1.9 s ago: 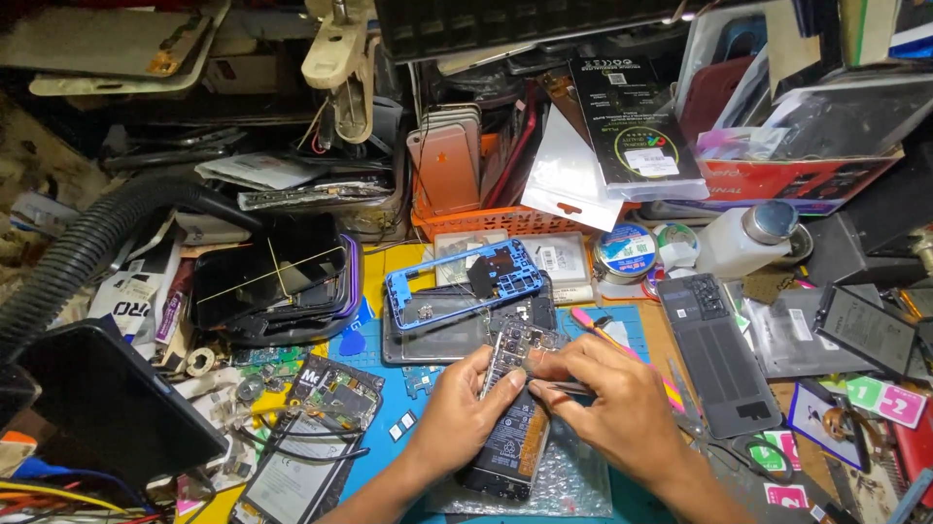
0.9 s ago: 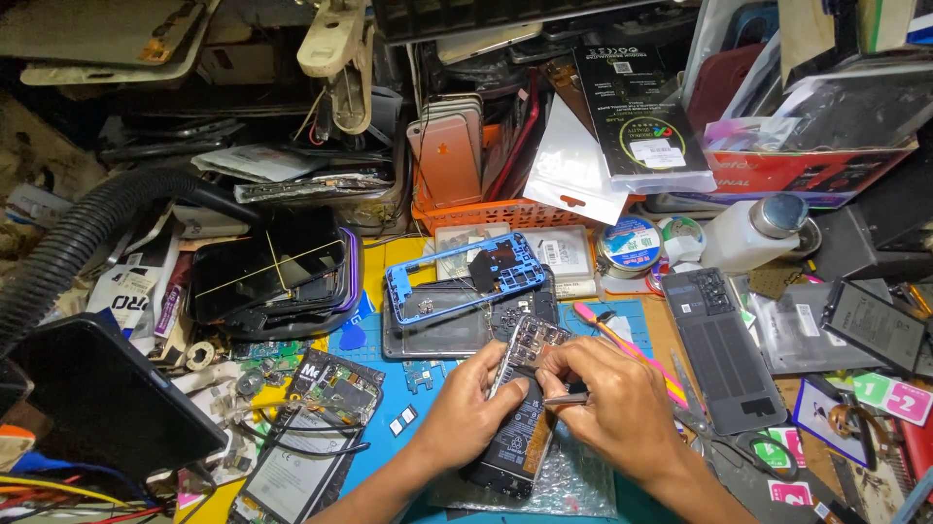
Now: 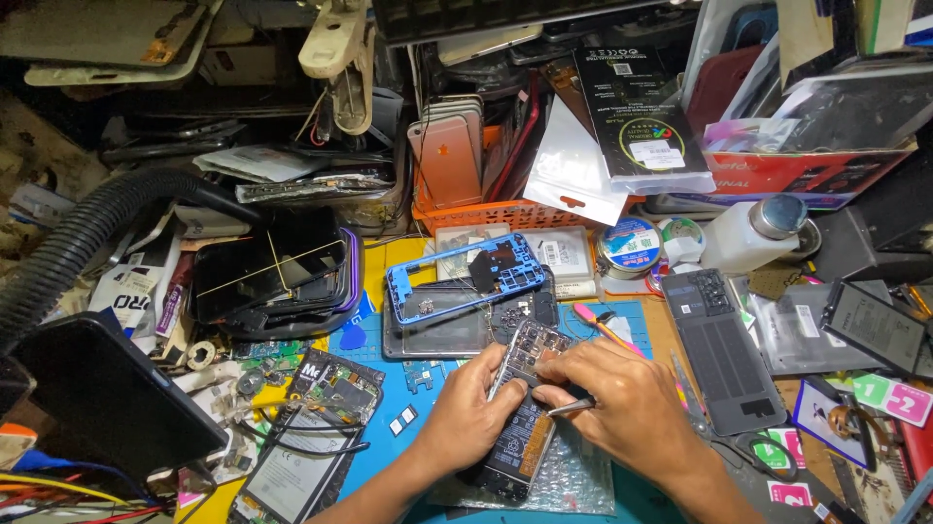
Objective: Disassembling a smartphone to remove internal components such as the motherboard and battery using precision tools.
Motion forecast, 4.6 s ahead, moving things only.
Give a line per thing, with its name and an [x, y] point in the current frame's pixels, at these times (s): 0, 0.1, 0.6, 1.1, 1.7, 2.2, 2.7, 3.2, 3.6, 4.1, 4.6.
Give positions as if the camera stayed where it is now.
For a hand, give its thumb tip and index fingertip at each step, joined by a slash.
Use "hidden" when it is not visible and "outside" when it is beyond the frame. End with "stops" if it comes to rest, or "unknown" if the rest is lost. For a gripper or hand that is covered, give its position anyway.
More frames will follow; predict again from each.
thin silver pry tool: [573, 406] [573, 406] [571, 406] [556, 412] [556, 416] [595, 381] [584, 389] [578, 392] [579, 381] [575, 387] [575, 402]
left hand: [523, 379]/[529, 381] [524, 377]/[531, 380] [527, 379]/[513, 392] [523, 379]/[507, 395] [525, 378]/[525, 392] [520, 370]/[514, 387] [520, 374]/[530, 367] [525, 369]/[528, 367] [522, 365]/[529, 360] [525, 370]/[509, 385] [522, 399]/[521, 395]
right hand: [538, 388]/[544, 370] [530, 397]/[547, 373] [542, 385]/[540, 377] [537, 379]/[545, 376] [536, 378]/[541, 374] [571, 384]/[571, 357] [587, 397]/[584, 394] [573, 398]/[583, 396] [567, 387]/[579, 389] [540, 397]/[540, 372] [532, 391]/[538, 383]

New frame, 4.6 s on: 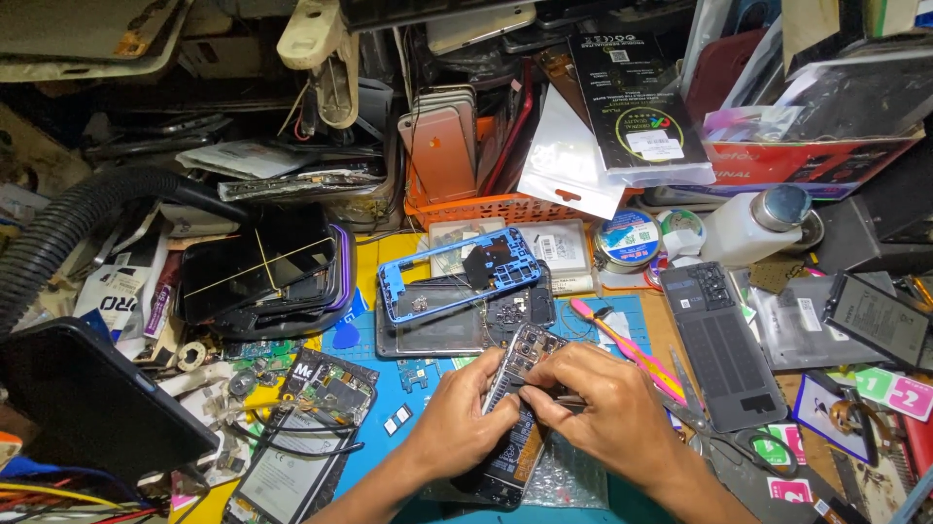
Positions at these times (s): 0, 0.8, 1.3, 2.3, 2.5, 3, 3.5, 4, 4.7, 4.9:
opened smartphone with exposed battery and motherboard: [516, 416] [522, 417] [518, 416] [517, 413] [506, 381] [516, 360] [504, 342] [546, 361] [553, 412] [533, 381]
thin silver pry tool: [570, 400] [574, 397] [582, 398] [600, 392] [616, 379] [611, 378] [607, 374] hidden hidden hidden
left hand: [516, 397]/[516, 394] [523, 384]/[503, 399] [517, 383]/[500, 401] [514, 369]/[536, 363] [477, 337]/[501, 332] [504, 362]/[517, 333] [490, 353]/[496, 345] [419, 336]/[520, 334] [549, 419]/[567, 413] [524, 386]/[549, 381]
right hand: [527, 390]/[532, 382] [555, 386]/[552, 392] [532, 395]/[546, 383] [549, 372]/[557, 376] [567, 355]/[573, 348] [553, 371]/[551, 352] [558, 372]/[549, 358] [608, 337]/[588, 319] [584, 346]/[591, 302] [573, 371]/[576, 337]

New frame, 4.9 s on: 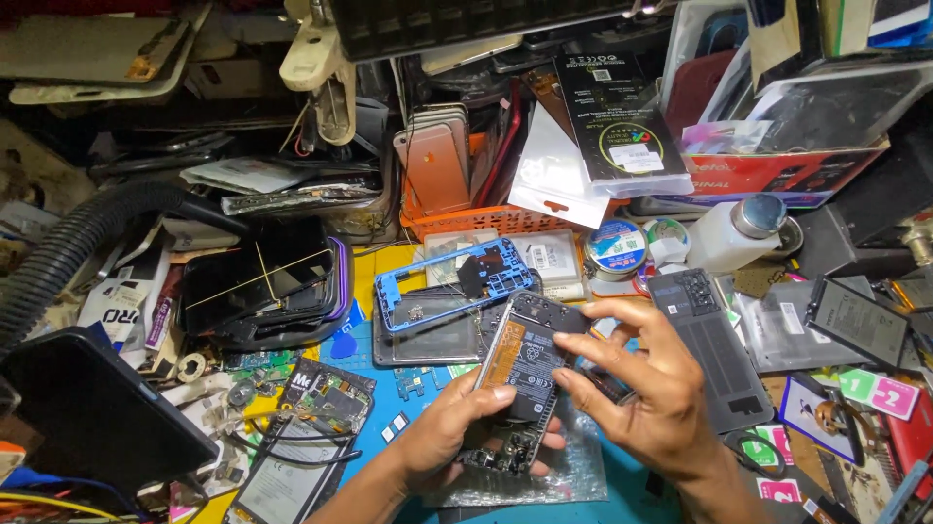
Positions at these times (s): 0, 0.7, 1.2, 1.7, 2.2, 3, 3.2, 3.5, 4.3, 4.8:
opened smartphone with exposed battery and motherboard: [522, 384] [494, 356] [496, 358] [488, 350] [491, 352] [491, 352] [493, 353] [495, 354] [475, 338] [457, 333]
thin silver pry tool: hidden [554, 436] [549, 444] [560, 372] [522, 385] [515, 389] [516, 390] [518, 390] [575, 365] [565, 385]
left hand: [514, 390]/[539, 385] [487, 372]/[495, 361] [497, 390]/[511, 366] [494, 382]/[517, 360] [499, 383]/[521, 365] [498, 384]/[523, 363] [501, 385]/[524, 362] [500, 393]/[521, 363] [476, 353]/[518, 344] [473, 351]/[473, 314]
right hand: [560, 372]/[562, 340] [512, 399]/[509, 379] [512, 403]/[508, 391] [557, 382]/[548, 367] [533, 390]/[530, 383] [525, 392]/[522, 385] [524, 394]/[523, 388] [518, 406]/[527, 389] [565, 368]/[564, 359] [582, 359]/[556, 335]

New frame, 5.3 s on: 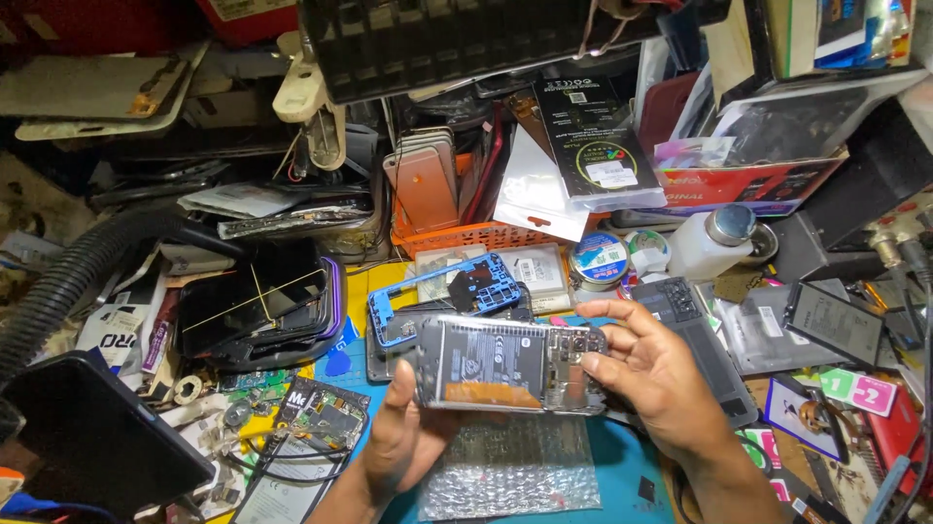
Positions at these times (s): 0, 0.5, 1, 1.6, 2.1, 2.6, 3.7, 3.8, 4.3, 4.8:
opened smartphone with exposed battery and motherboard: [510, 365] [514, 417] stops
left hand: [402, 361]/[494, 352] [513, 401]/[526, 384] [505, 390]/[508, 391] [503, 387]/[489, 403] [507, 388]/[490, 411] [508, 387]/[481, 413] [503, 390]/[486, 413] [501, 388]/[488, 414] [501, 388]/[486, 414] [503, 387]/[498, 403]
right hand: [587, 359]/[581, 312] [536, 379]/[541, 350] [516, 383]/[520, 382] [520, 384]/[526, 389] [517, 396]/[524, 383] [520, 385]/[524, 387] stops

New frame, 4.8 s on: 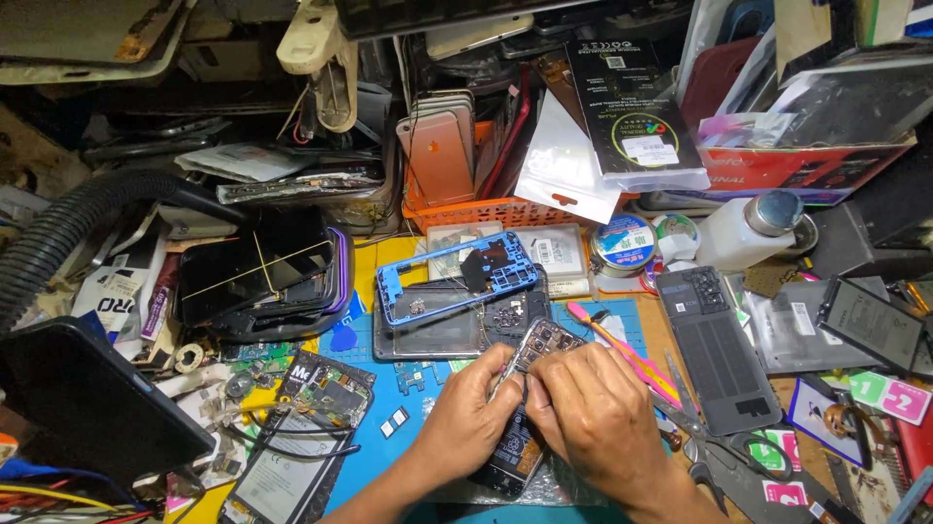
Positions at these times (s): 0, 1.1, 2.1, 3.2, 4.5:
curved metal tweezers: hidden [625, 366] [624, 369] [558, 395] [545, 388]
left hand: [517, 375]/[511, 391] [502, 360]/[521, 367] [506, 365]/[494, 390] [511, 369]/[493, 392] [511, 372]/[497, 394]
right hand: [531, 376]/[540, 378] [605, 375]/[604, 368] [638, 388]/[621, 367] [562, 414]/[554, 391] [551, 412]/[569, 419]

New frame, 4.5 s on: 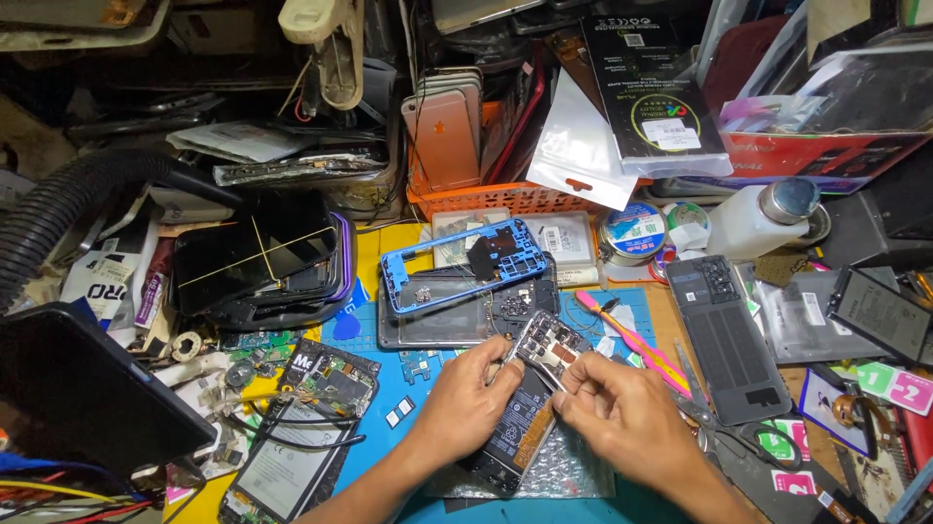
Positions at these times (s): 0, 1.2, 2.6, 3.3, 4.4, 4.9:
curved metal tweezers: [551, 378] [565, 385] [577, 400] [641, 386] [612, 350] hidden
left hand: [517, 363]/[503, 385] [523, 364]/[512, 382] [521, 362]/[507, 381] [524, 365]/[502, 385] [523, 363]/[521, 377] [523, 367]/[521, 379]
right hand: [557, 403]/[575, 410] [575, 410]/[587, 416] [574, 412]/[589, 421] [615, 380]/[622, 364] [575, 387]/[572, 376] [536, 378]/[546, 366]

